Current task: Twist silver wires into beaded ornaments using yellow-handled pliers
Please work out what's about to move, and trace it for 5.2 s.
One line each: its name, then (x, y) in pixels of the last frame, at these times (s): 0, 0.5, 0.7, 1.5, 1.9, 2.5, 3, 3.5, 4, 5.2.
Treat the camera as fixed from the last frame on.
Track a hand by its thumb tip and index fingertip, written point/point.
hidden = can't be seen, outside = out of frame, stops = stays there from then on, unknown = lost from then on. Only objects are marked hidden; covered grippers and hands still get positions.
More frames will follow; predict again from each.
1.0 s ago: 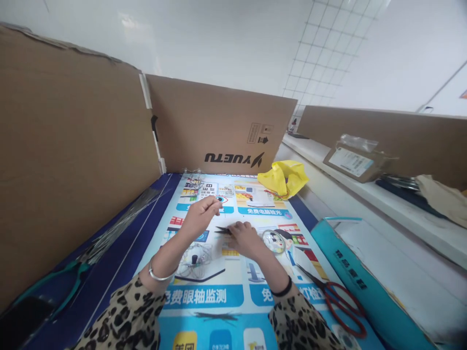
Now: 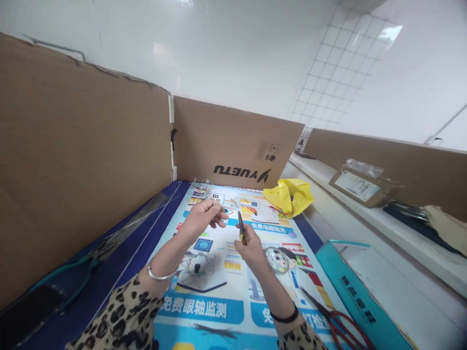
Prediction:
yellow-handled pliers: (243, 232) (243, 232) (244, 232) (242, 234) (240, 234) (245, 237) (236, 239) stops
thin silver wire piece: (225, 212) (227, 221) (227, 221) (226, 224) (225, 224) (227, 226) stops
left hand: (223, 204)/(222, 212) (228, 209)/(224, 216) (229, 211)/(225, 218) (228, 215)/(225, 221) (226, 214)/(224, 223) (227, 219)/(226, 227) (228, 217)/(227, 226) (233, 221)/(229, 231) (232, 220)/(230, 230) (231, 218)/(229, 229)
right hand: (238, 238)/(237, 226) (250, 233)/(242, 223) (251, 233)/(243, 223) (248, 234)/(240, 225) (245, 236)/(239, 227) (247, 239)/(241, 233) (242, 239)/(236, 230) (240, 240)/(234, 230) stops

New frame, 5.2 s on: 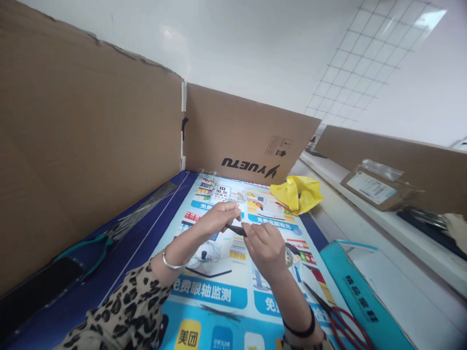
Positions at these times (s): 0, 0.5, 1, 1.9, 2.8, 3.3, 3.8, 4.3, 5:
yellow-handled pliers: (244, 232) (247, 242) (245, 248) (250, 252) (247, 253) (254, 268) (261, 280) (258, 281) (259, 288)
bunch of straight silver wires: (220, 313) (220, 313) (220, 313) (220, 313) (220, 313) (220, 313) (220, 313) (228, 316) (231, 323)
thin silver wire piece: (235, 220) hidden hidden (231, 236) (231, 239) (230, 251) hidden hidden hidden
left hand: (242, 209)/(239, 220) (241, 222)/(239, 227) (234, 233)/(233, 237) (230, 236)/(228, 243) (229, 237)/(227, 243) (232, 247)/(229, 253) (216, 265)/(211, 272) (222, 326)/(226, 310) (222, 313)/(222, 318)
right hand: (248, 233)/(243, 225) (247, 243)/(245, 243) (243, 249)/(241, 250) (242, 252)/(239, 251) (239, 254)/(239, 261) (254, 273)/(257, 282) (262, 286)/(271, 295) (262, 287)/(270, 294) (265, 294)/(272, 300)

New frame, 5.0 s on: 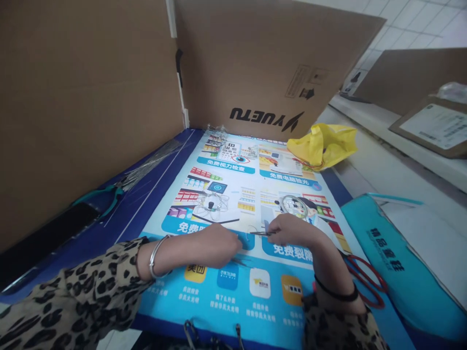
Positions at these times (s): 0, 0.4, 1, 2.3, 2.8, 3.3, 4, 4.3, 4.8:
yellow-handled pliers: (266, 233) (275, 232) (272, 228) (259, 207) (251, 202) (256, 206) stops
bunch of straight silver wires: (236, 260) (238, 257) (241, 254) (241, 263) (230, 243) (225, 248) stops
thin silver wire piece: hidden hidden hidden hidden hidden (232, 232) (231, 228) (235, 220) (238, 216)
left hand: (228, 252)/(228, 255) (227, 257)/(224, 257) (227, 248)/(224, 251) (227, 259)/(229, 255) (220, 234)/(219, 239) (221, 237)/(221, 238) (220, 227)/(221, 232) (226, 222)/(223, 227) (229, 221)/(228, 224)
right hand: (273, 238)/(280, 244) (281, 237)/(284, 241) (275, 232)/(277, 234) (256, 209)/(259, 210) (249, 205)/(251, 200) (238, 240)/(234, 238) (239, 228)/(239, 232) (241, 225)/(238, 230) (245, 222)/(240, 224)

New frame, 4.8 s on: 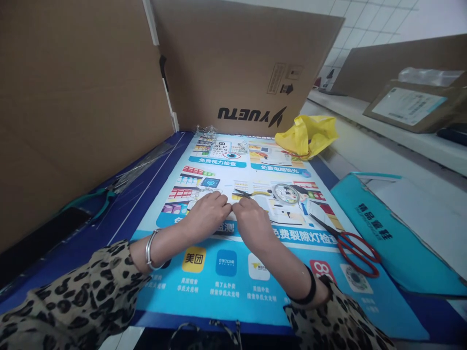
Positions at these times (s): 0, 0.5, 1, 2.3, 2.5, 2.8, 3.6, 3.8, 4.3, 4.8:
thin silver wire piece: (232, 206) (230, 210) (230, 210) (221, 183) (224, 180) (227, 181) hidden hidden hidden hidden
thin silver wire piece: hidden hidden hidden hidden hidden hidden (223, 223) (225, 223) (230, 213) (233, 192)
left hand: (224, 211)/(223, 214) (224, 207)/(227, 211) (225, 207)/(225, 210) (218, 182)/(217, 184) (221, 179)/(222, 180) (224, 181)/(224, 183) (214, 216)/(216, 221) (217, 226)/(219, 231) (219, 213)/(220, 218) (227, 196)/(226, 199)
right hand: (239, 210)/(235, 214) (235, 210)/(231, 209) (232, 211)/(233, 210) (229, 235)/(231, 235) (232, 236)/(230, 239) (230, 234)/(227, 236) (232, 230)/(230, 232) (232, 228)/(232, 231) (236, 216)/(235, 218) (240, 196)/(236, 197)

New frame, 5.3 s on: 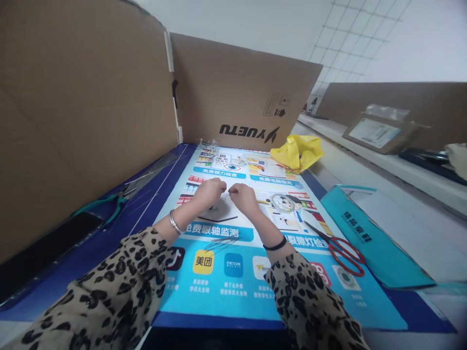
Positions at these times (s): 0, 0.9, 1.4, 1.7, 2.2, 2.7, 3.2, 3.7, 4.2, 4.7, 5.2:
thin silver wire piece: hidden hidden hidden hidden hidden (227, 219) (233, 208) (233, 205) (230, 205) (231, 205) (230, 201)
left hand: (220, 190)/(224, 194) (227, 193)/(227, 194) (230, 185)/(228, 185) (235, 184)/(232, 183) (233, 184)/(229, 186) (222, 218)/(223, 225) (223, 209)/(226, 211) (226, 212)/(226, 215) (223, 204)/(226, 208) (228, 204)/(228, 204) (226, 199)/(226, 199)
right hand: (233, 194)/(228, 194) (229, 194)/(231, 195) (231, 235)/(229, 235) (227, 244)/(225, 251) (227, 237)/(226, 241) (234, 223)/(229, 225) (236, 211)/(234, 215) (238, 211)/(234, 212) (236, 209)/(231, 208) (233, 203)/(235, 202) (233, 204)/(232, 203)

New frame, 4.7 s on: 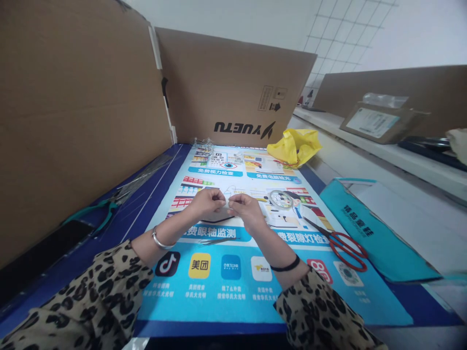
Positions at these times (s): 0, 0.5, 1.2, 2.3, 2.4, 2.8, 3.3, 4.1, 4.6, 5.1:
thin silver wire piece: (227, 204) (225, 201) (224, 180) hidden hidden hidden hidden hidden hidden hidden
thin silver wire piece: hidden hidden hidden (229, 214) (230, 213) (232, 206) (230, 206) (229, 203) (229, 203) (225, 198)
left hand: (223, 204)/(224, 204) (222, 199)/(221, 199) (228, 180)/(225, 178) (220, 216)/(220, 221) (220, 213)/(220, 218) (223, 209)/(225, 212) (222, 210)/(225, 214) (226, 201)/(226, 203) (229, 201)/(227, 202) (224, 195)/(222, 196)
right hand: (228, 202)/(230, 201) (229, 204)/(228, 202) (225, 243)/(226, 243) (234, 214)/(231, 219) (236, 212)/(232, 217) (234, 211)/(233, 214) (234, 209)/(232, 213) (231, 203)/(232, 204) stops

